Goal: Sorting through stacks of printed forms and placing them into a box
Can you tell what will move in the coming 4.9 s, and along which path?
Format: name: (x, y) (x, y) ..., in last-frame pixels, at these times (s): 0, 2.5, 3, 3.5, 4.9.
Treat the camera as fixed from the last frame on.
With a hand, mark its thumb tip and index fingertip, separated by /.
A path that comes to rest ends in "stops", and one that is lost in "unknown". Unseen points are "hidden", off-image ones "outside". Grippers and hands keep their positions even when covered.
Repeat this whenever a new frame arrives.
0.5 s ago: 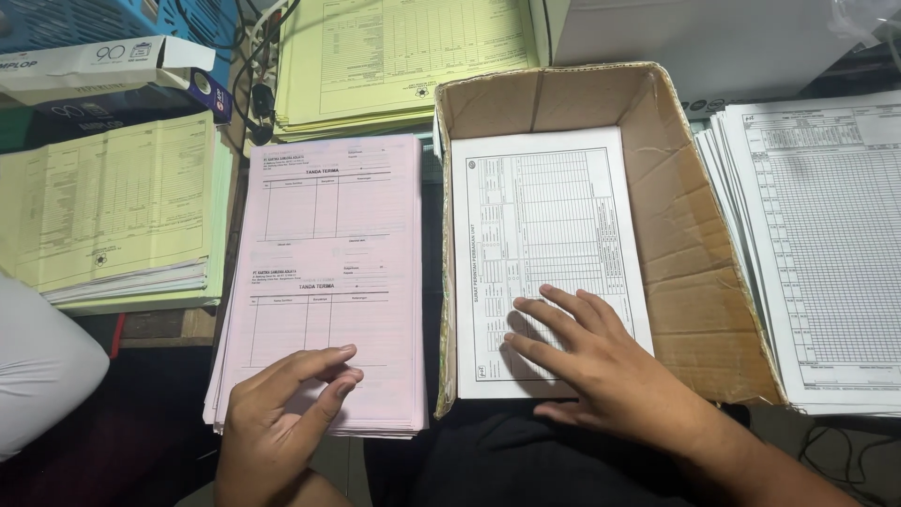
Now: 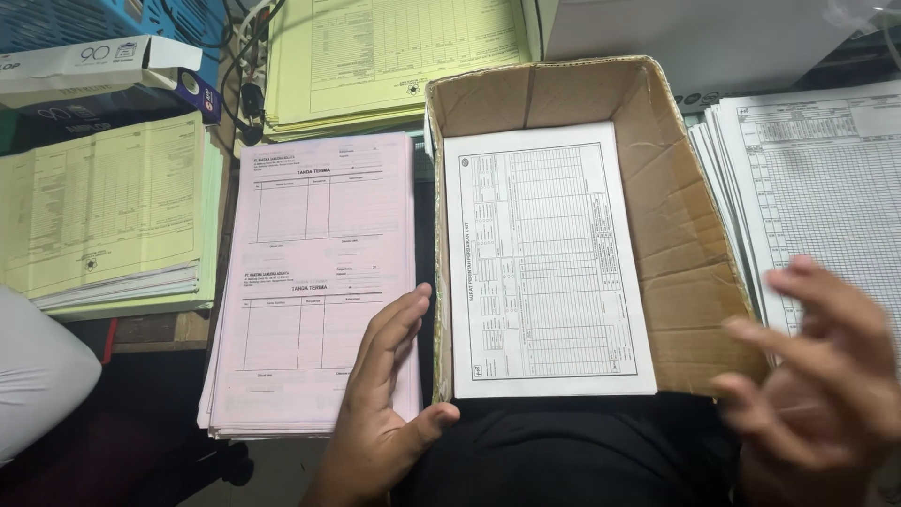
pink Tanda Terima receipt form: (315, 279) (320, 276) (324, 273) (328, 263) (556, 270)
white grid form sheet: (839, 232) hidden hidden (833, 231) (716, 264)
left hand: (456, 409)/(425, 302) (286, 412)/(295, 389) (294, 403)/(298, 387) (317, 381)/(306, 358) (585, 399)/(598, 395)

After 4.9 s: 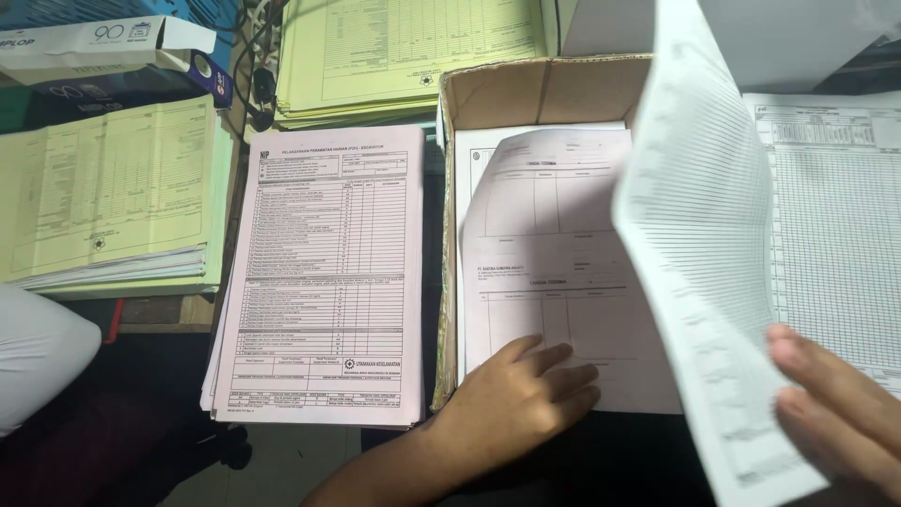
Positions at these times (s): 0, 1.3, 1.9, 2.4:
white grid form sheet: (711, 268) (550, 254) (543, 257) (543, 257)
left hand: (575, 398)/(588, 395) outside/(483, 505) (378, 392)/(383, 380) (317, 423)/(310, 377)
right hand: (781, 501)/(745, 390) (555, 412)/(510, 355) (545, 408)/(512, 344) (818, 392)/(811, 344)

